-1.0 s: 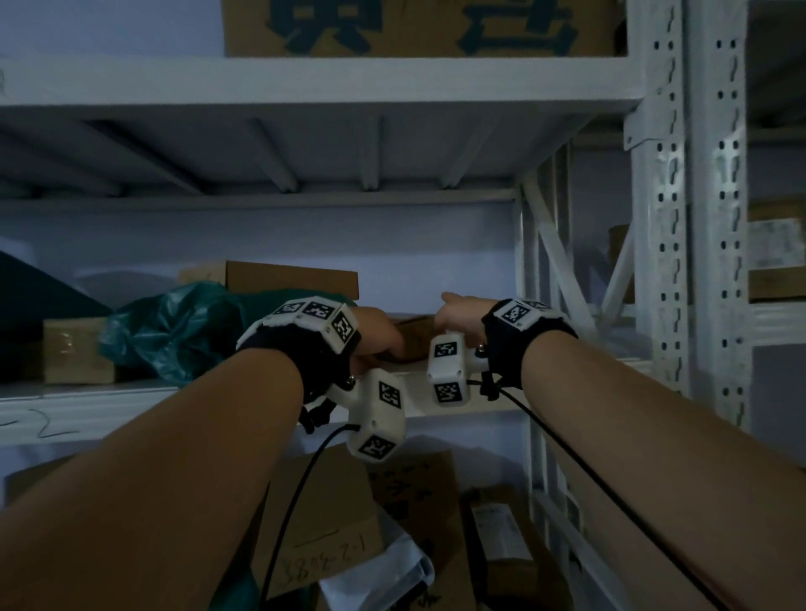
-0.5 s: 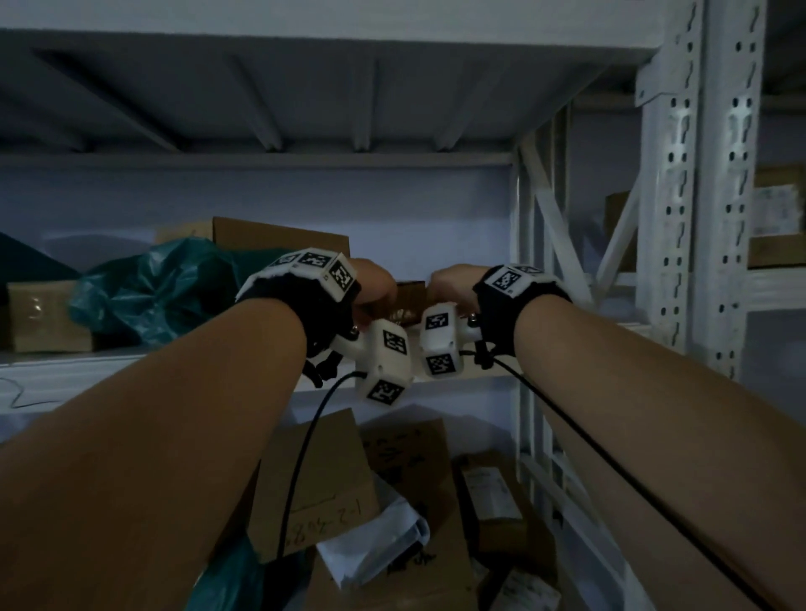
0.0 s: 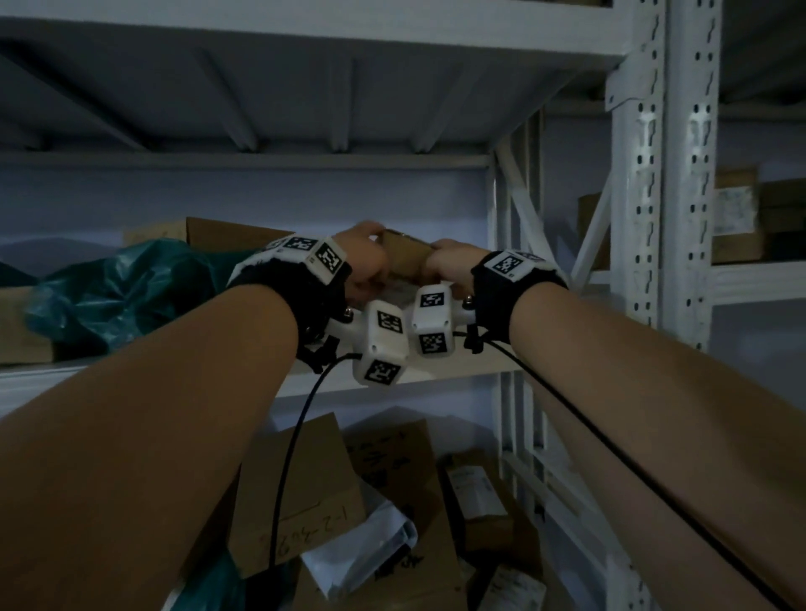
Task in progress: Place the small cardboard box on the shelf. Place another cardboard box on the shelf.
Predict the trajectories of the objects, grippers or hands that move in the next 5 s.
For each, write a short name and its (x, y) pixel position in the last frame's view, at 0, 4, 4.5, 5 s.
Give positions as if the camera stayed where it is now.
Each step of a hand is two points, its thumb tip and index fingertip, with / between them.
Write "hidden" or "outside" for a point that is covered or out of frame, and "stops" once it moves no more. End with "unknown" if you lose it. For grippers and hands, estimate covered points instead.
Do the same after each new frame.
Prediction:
small cardboard box with yellow-cornered shipping label: (404, 257) (577, 257) stops
flat cardboard box labelled 12V4A-5525: (214, 236) (212, 235) (236, 216) (297, 173)
left hand: (386, 274)/(383, 231) (213, 243)/(208, 234) (241, 252)/(225, 208) (239, 127)/(241, 166)
right hand: (419, 279)/(417, 268) (287, 210)/(323, 225) (301, 195)/(331, 219) (379, 194)/(395, 217)

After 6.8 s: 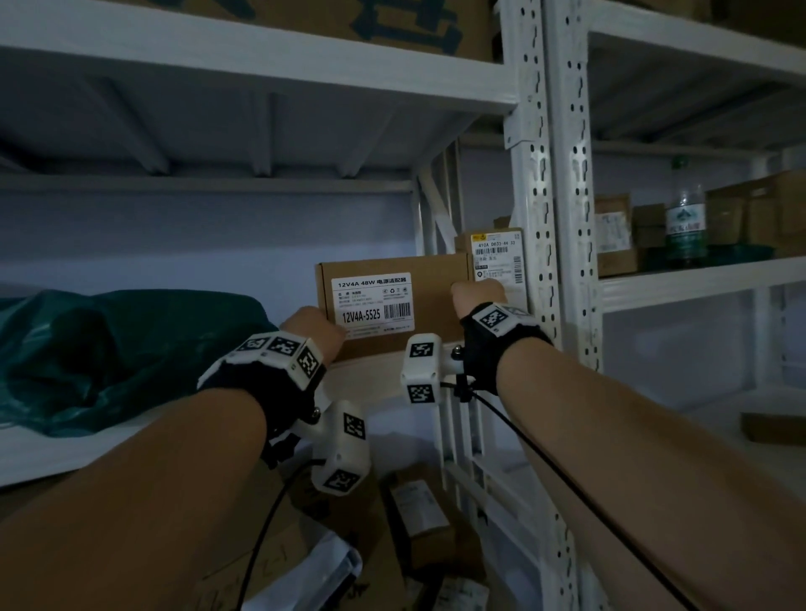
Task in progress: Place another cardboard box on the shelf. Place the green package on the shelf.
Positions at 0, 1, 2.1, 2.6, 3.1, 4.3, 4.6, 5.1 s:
smaller green plastic package: (126, 355) (151, 345) (106, 278) (157, 266) (140, 248) (131, 303) (173, 296) (168, 300)
left hand: (335, 332)/(330, 344) (166, 324)/(99, 336) (32, 265)/(35, 232) (102, 249)/(112, 262) (122, 246)/(95, 197) (128, 290)/(84, 319) (82, 277)/(92, 323) (94, 312)/(100, 346)
right hand: (460, 288)/(468, 293) (197, 288)/(211, 285) (214, 210)/(219, 240) (182, 230)/(251, 231) (209, 223)/(291, 225) (205, 249)/(203, 245) (157, 273)/(172, 320) (230, 285)/(263, 249)

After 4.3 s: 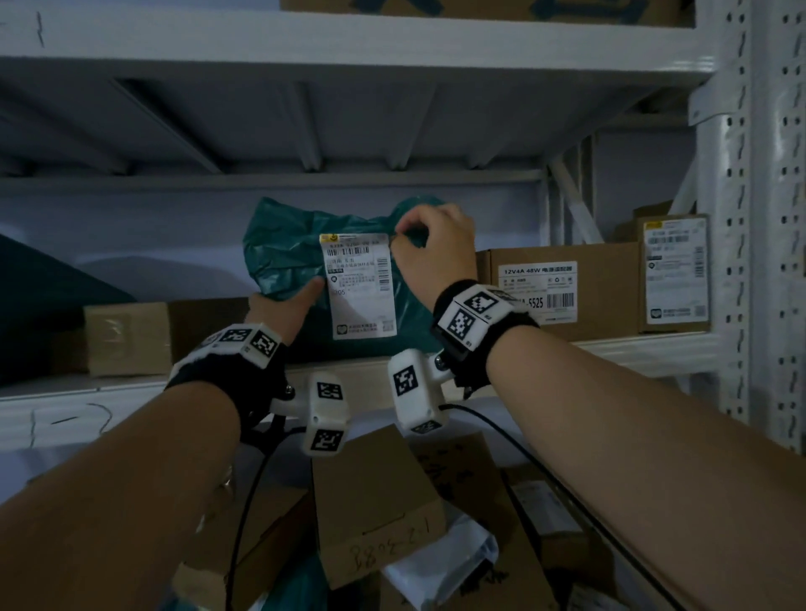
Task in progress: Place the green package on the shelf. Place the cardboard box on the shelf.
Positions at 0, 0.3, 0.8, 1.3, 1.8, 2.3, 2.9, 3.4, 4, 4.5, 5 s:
flat cardboard box labelled 12V4A-5525: (560, 291) (560, 291) (560, 291) (560, 291) (560, 291) (558, 294) (557, 294) (557, 295) (526, 296) stops
smaller green plastic package: (346, 280) (363, 276) (367, 279) (364, 276) (366, 276) (363, 273) (371, 275) (379, 275) stops
left hand: (327, 270)/(278, 295) (291, 258)/(282, 299) (293, 289)/(288, 319) (287, 271)/(278, 312) (291, 272)/(276, 310) (292, 273)/(278, 317) (273, 297)/(276, 310) (296, 289)/(273, 312) (220, 291)/(237, 305) unknown
right hand: (397, 234)/(395, 230) (358, 255)/(365, 298) (409, 268)/(437, 236) (430, 264)/(461, 241) (441, 275)/(450, 249) (463, 290)/(490, 261) (471, 307)/(492, 276) (484, 303)/(502, 278) (343, 285)/(339, 290) (180, 336)/(183, 345) (158, 335)/(218, 292)

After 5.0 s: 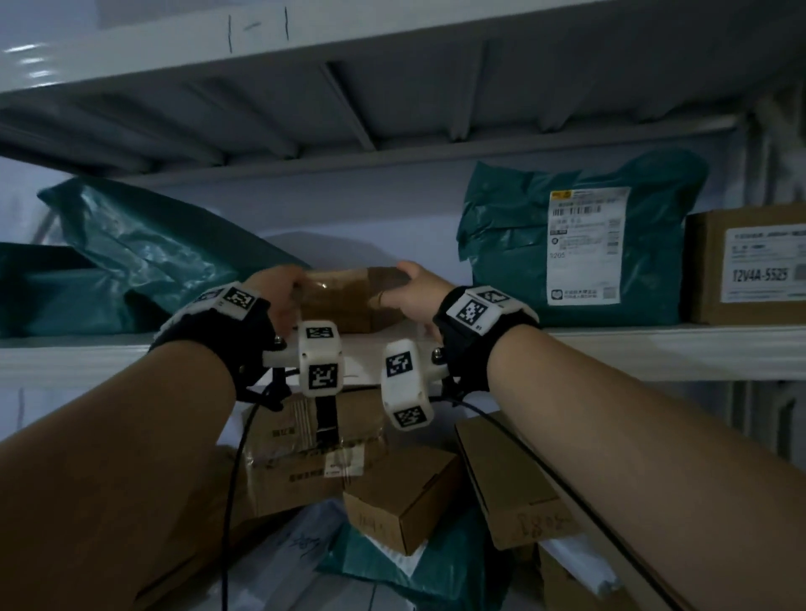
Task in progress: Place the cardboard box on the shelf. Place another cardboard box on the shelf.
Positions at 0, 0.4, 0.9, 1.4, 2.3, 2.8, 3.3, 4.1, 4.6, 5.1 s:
tall taped cardboard box with white label: (349, 299) (368, 284) (373, 244) (395, 254) (431, 248) stops
small narrow cardboard box with P312 label: (287, 310) (287, 310) (287, 310) (287, 310) (287, 310) (291, 308) (294, 306) (303, 307) (300, 298) (317, 279)
left hand: (310, 285)/(303, 291) (311, 311)/(321, 298) (317, 246)/(310, 203) (344, 299)/(363, 287) (393, 336)/(391, 295) (317, 285)/(322, 269) (276, 295)/(279, 299) (278, 306)/(270, 309) (272, 316)/(271, 311) (265, 323)/(289, 267)
right hand: (366, 299)/(401, 261) (372, 294)/(388, 277) (363, 244)/(370, 195) (393, 295)/(422, 265) (441, 291)/(447, 309) (405, 290)/(403, 306) (306, 294)/(326, 299) (321, 292)/(337, 303) (320, 308)/(329, 292) (348, 302)/(346, 259)

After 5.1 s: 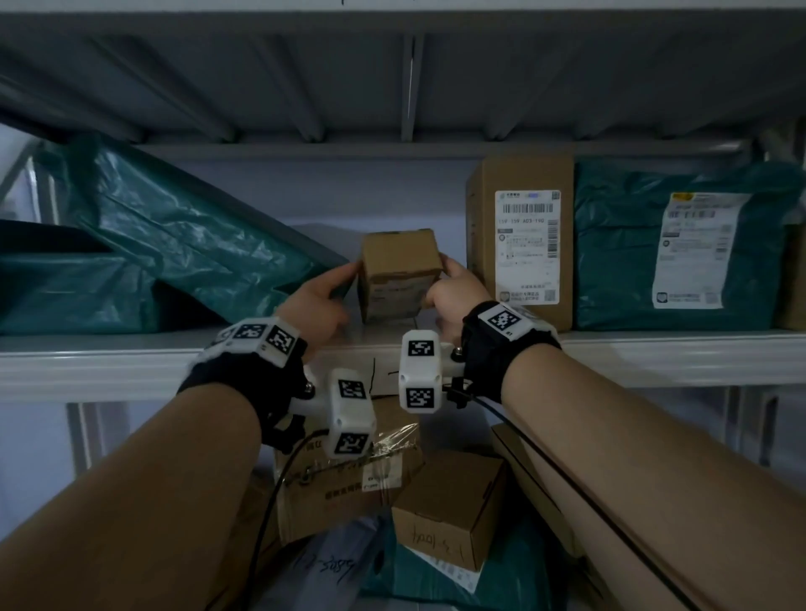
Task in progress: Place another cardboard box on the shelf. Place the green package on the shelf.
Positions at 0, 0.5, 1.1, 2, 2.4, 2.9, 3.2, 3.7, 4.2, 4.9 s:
small narrow cardboard box with P312 label: (399, 275) (394, 264) (392, 270) (437, 269) (442, 270) (437, 270) (438, 270) (438, 269) (438, 258) (438, 258)
large green plastic package: (189, 229) (189, 229) (189, 229) (189, 229) (189, 229) (189, 229) (189, 229) (189, 229) (210, 239) (240, 248)
left hand: (340, 323)/(362, 260) (353, 320)/(355, 252) (386, 300)/(367, 283) (449, 311)/(401, 281) (448, 315)/(390, 276) (434, 325)/(403, 293) (459, 311)/(384, 284) (438, 305)/(366, 283) (202, 232)/(161, 235) (118, 230)/(79, 205)
right hand: (433, 301)/(420, 254) (397, 249)/(420, 260) (407, 257)/(404, 260) (508, 282)/(498, 290) (499, 296)/(493, 303) (499, 296)/(493, 305) (500, 294)/(496, 304) (494, 295)/(490, 310) (349, 260)/(334, 274) (267, 258)/(316, 247)

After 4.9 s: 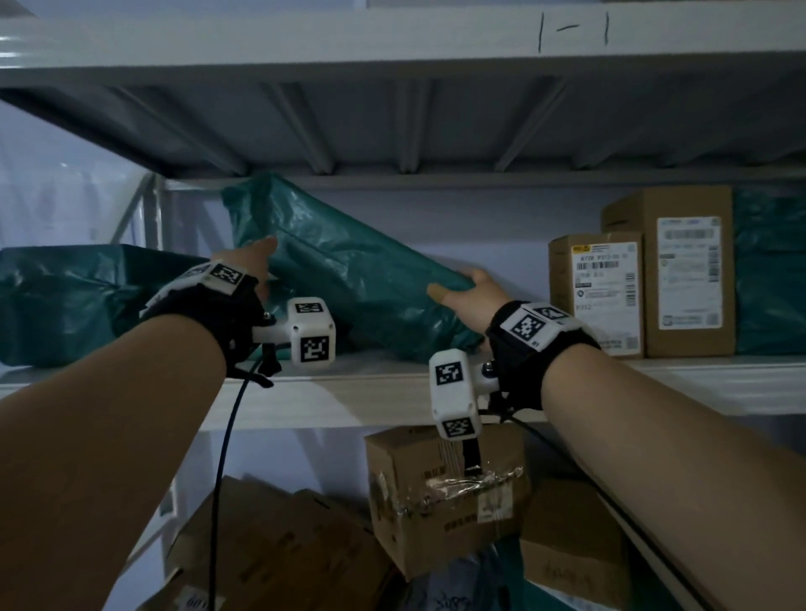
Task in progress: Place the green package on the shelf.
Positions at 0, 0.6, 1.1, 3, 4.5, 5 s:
large green plastic package: (350, 275) (365, 264) (406, 206) (416, 236) (450, 234) (458, 229)
left hand: (276, 259)/(234, 235) (299, 256)/(305, 266) (361, 139)/(368, 163) (341, 254)/(339, 298) (403, 277)/(369, 302) (384, 280)/(371, 297)
right hand: (425, 285)/(456, 274) (452, 280)/(466, 285) (433, 265)/(472, 227) (474, 293)/(476, 304) (550, 335)/(556, 339) (554, 313)/(574, 328)

